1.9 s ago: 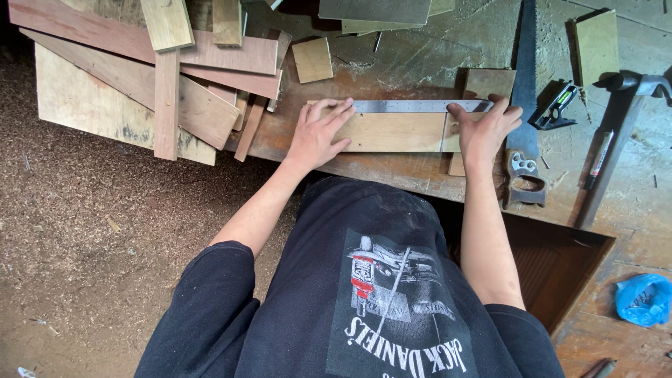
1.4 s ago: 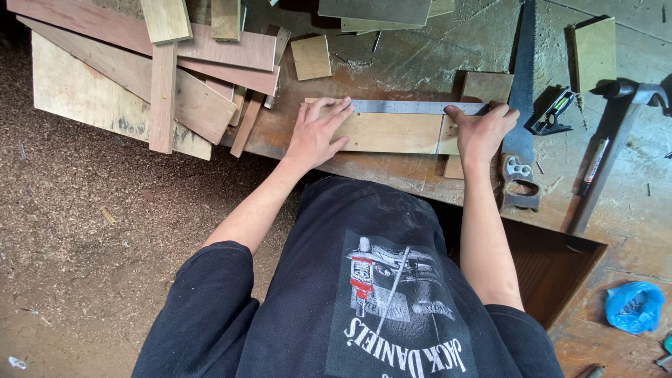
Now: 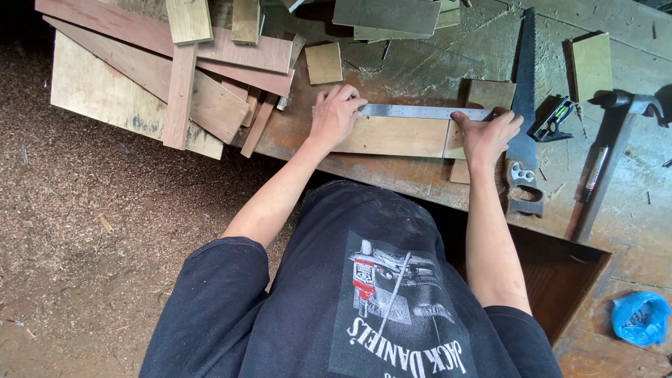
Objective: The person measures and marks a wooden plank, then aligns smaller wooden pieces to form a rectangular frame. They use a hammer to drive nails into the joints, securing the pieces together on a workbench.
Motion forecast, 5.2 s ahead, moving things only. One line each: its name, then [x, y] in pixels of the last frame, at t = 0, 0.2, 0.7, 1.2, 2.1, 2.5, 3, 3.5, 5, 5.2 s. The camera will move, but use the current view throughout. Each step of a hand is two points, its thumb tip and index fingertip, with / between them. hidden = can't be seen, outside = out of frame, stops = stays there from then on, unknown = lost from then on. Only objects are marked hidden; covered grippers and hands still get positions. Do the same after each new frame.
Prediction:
steel ruler: [426, 112] [429, 116] [426, 120] [433, 120] [433, 78] stops
long pale marked plank: [403, 132] [403, 132] [403, 132] [403, 132] [413, 132] [415, 133] [413, 143] [441, 132] [411, 101] [410, 100]
small square wood piece: [323, 63] [323, 63] [323, 63] [323, 63] [349, 86] [338, 109] [340, 109] [333, 88] [324, 104] [317, 99]
left hand: [360, 117]/[365, 104] [361, 116]/[362, 111] [360, 126]/[360, 123] [344, 101]/[334, 58] [358, 104]/[341, 65] [344, 132]/[333, 83] [352, 128]/[332, 89] [341, 90]/[325, 64] [330, 109]/[325, 88] [323, 96]/[315, 77]
right hand: [455, 117]/[497, 116] [462, 120]/[498, 117] [474, 129]/[486, 128] [499, 131]/[500, 125] [502, 123]/[510, 114] [459, 146]/[508, 131] [485, 131]/[495, 141] [538, 165]/[527, 160] [519, 129]/[506, 135] [522, 126]/[507, 130]

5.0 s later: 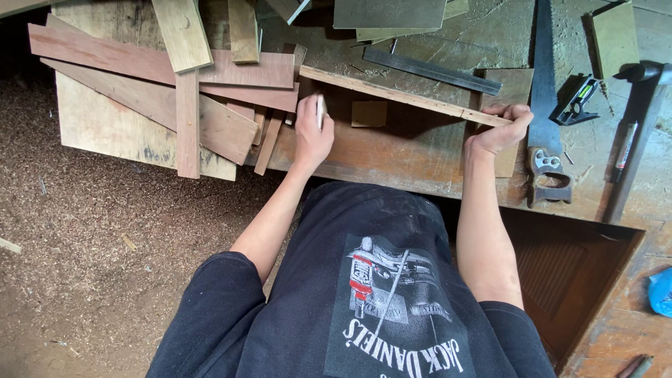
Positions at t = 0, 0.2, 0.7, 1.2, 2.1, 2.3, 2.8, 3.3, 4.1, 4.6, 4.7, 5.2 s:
long pale marked plank: [406, 99] [406, 98] [412, 97] [412, 96] [406, 65] [406, 64] [405, 63] [398, 67] [401, 66] [416, 76] [418, 75] [418, 91]
small square wood piece: [319, 111] [310, 107] [312, 110] [333, 114] stops
brown rectangular plywood board: [502, 123] [502, 123] [502, 123] [502, 123] [502, 123] [502, 123] [501, 110] [494, 125] [517, 119] [514, 120] [509, 120] [507, 119]
left hand: [326, 114]/[318, 94] [317, 103]/[307, 85] [324, 110]/[308, 88] [323, 74]/[307, 64] [312, 36]/[289, 41] [311, 39]/[291, 42] [312, 44]/[304, 43] [311, 38]/[295, 24] [315, 39]/[308, 29] [331, 53]/[322, 41] [331, 51]/[323, 44] [329, 91]/[317, 83]
right hand: [526, 110]/[513, 118] [529, 107]/[514, 113] [535, 103]/[514, 108] [514, 104]/[502, 97] [503, 72]/[487, 78] [505, 78]/[489, 82] [469, 137]/[526, 123] [463, 144]/[524, 141] [502, 130]/[525, 133] [502, 130]/[521, 128] [500, 133]/[519, 130] [497, 133]/[517, 128]

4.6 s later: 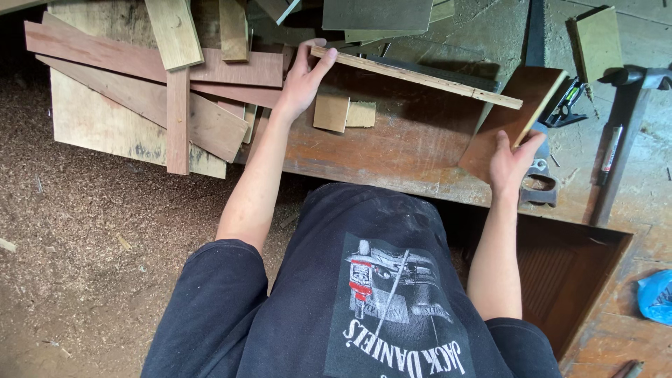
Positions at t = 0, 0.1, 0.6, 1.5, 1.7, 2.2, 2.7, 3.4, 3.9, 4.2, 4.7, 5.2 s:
long pale marked plank: [417, 79] [419, 78] [420, 93] [413, 104] [416, 89] [419, 78] [426, 84] stops
small square wood piece: [331, 112] [331, 112] [331, 112] [331, 112] [331, 112] [331, 112] [331, 112] [349, 126] [321, 147] [315, 146] [287, 162] [287, 162]
smaller pale wood block: [360, 113] [360, 113] [360, 113] [360, 113] [360, 113] [360, 113] [360, 113] [360, 113] [331, 124] [328, 128] stops
brown rectangular plywood board: [513, 124] [508, 124] [505, 123] [494, 145] [500, 128] [508, 121] [492, 157] [403, 137] [375, 136] [381, 140] [374, 132] [343, 132]
left hand: [332, 54]/[324, 42] [332, 53]/[325, 45] [330, 92]/[318, 84] [328, 102]/[319, 91] [331, 86]/[322, 76] [335, 68]/[322, 59] [346, 116]/[307, 82] [365, 140]/[360, 104] [341, 131]/[329, 126] [336, 134]/[315, 115] [374, 159]/[361, 141] [348, 146]/[339, 139]
right hand: [502, 133]/[521, 132] [499, 136]/[519, 134] [496, 137]/[516, 132] [485, 158]/[502, 146] [489, 141]/[512, 124] [499, 134]/[516, 123] [487, 170]/[502, 165] [409, 163]/[417, 150] [390, 158]/[390, 140] [398, 147]/[404, 122] [390, 140]/[386, 115] [405, 152]/[404, 142]

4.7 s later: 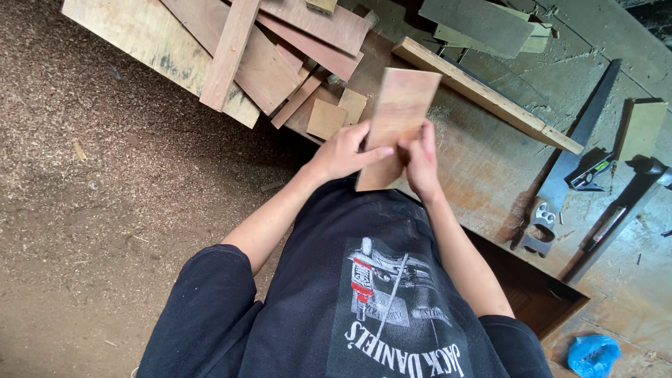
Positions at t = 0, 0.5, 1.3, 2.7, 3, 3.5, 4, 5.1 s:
brown rectangular plywood board: [397, 127] [366, 114] [364, 94] [361, 94] [362, 93] [360, 93] [360, 92] [361, 98]
left hand: [387, 153]/[379, 131] [362, 131]/[357, 120] [360, 107]/[357, 89] [367, 108]/[351, 78] [360, 104]/[362, 64] [362, 106]/[358, 70] [361, 115]/[356, 77] [325, 139]/[325, 93]
right hand: [405, 142]/[411, 116] [410, 159]/[412, 149] [415, 167]/[417, 158] [420, 163]/[418, 157] [421, 162]/[419, 155] [420, 163]/[418, 155] [420, 162]/[418, 155] [428, 160]/[425, 155]

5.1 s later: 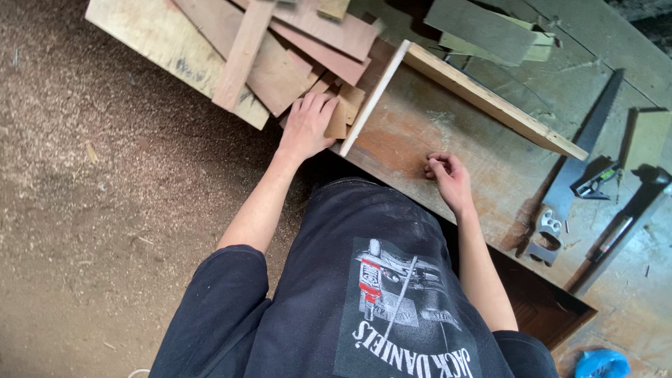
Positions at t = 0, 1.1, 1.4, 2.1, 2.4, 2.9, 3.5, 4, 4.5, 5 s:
small square wood piece: [337, 119] [407, 123] [419, 142] [415, 150] [413, 150] [414, 154] [408, 158] stops
smaller pale wood block: [352, 102] [352, 102] [345, 109] [335, 93] [332, 92] [333, 111] stops
brown rectangular plywood board: [374, 99] [374, 99] [374, 99] [374, 99] [374, 99] [374, 99] [374, 99] [368, 101] [363, 102] [405, 85]
left hand: [333, 141]/[334, 96] [328, 109]/[325, 92] [338, 134]/[341, 90] [340, 114]/[328, 78] [321, 74]/[357, 84] [330, 135]/[346, 81] [355, 104]/[350, 70] [399, 84]/[384, 42] [390, 83]/[383, 44] [424, 113]/[442, 52]
right hand: [434, 162]/[431, 157] [424, 136]/[416, 129] [433, 155]/[426, 151] [426, 160]/[428, 159] [429, 160]/[432, 153] [435, 158]/[434, 147] [438, 155]/[451, 142] [500, 144]/[535, 117] [477, 121]/[492, 98] [508, 147]/[510, 128]

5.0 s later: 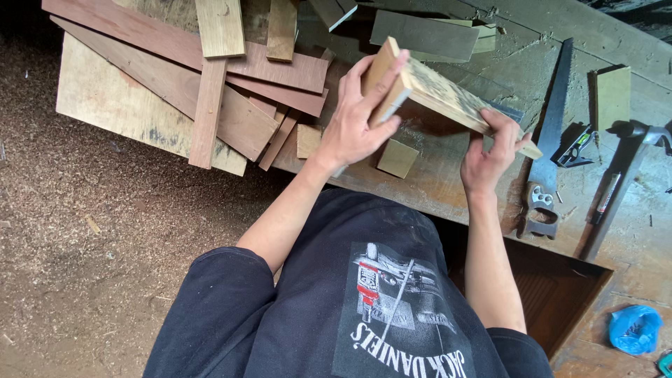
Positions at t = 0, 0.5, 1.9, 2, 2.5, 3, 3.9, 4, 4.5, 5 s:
long pale marked plank: [462, 107] [521, 161] outside outside outside outside outside outside outside outside
brown rectangular plywood board: [372, 101] [451, 112] [623, 192] [621, 189] [616, 192] [612, 196] [612, 202] [613, 200] [613, 209] [611, 211]
left hand: [396, 123]/[396, 66] [515, 163]/[557, 97] [660, 291]/outside [660, 290]/outside [653, 297]/outside [637, 292]/outside [634, 296]/outside [637, 296]/outside [633, 299]/outside [624, 294]/outside
right hand: [486, 133]/[482, 115] [503, 153]/[516, 154] [556, 205]/[583, 203] [557, 206]/[581, 205] [562, 213]/[591, 209] [554, 211]/[574, 207] [556, 217]/[576, 211] [552, 212]/[568, 209] [552, 207]/[591, 203] [550, 201]/[590, 201]

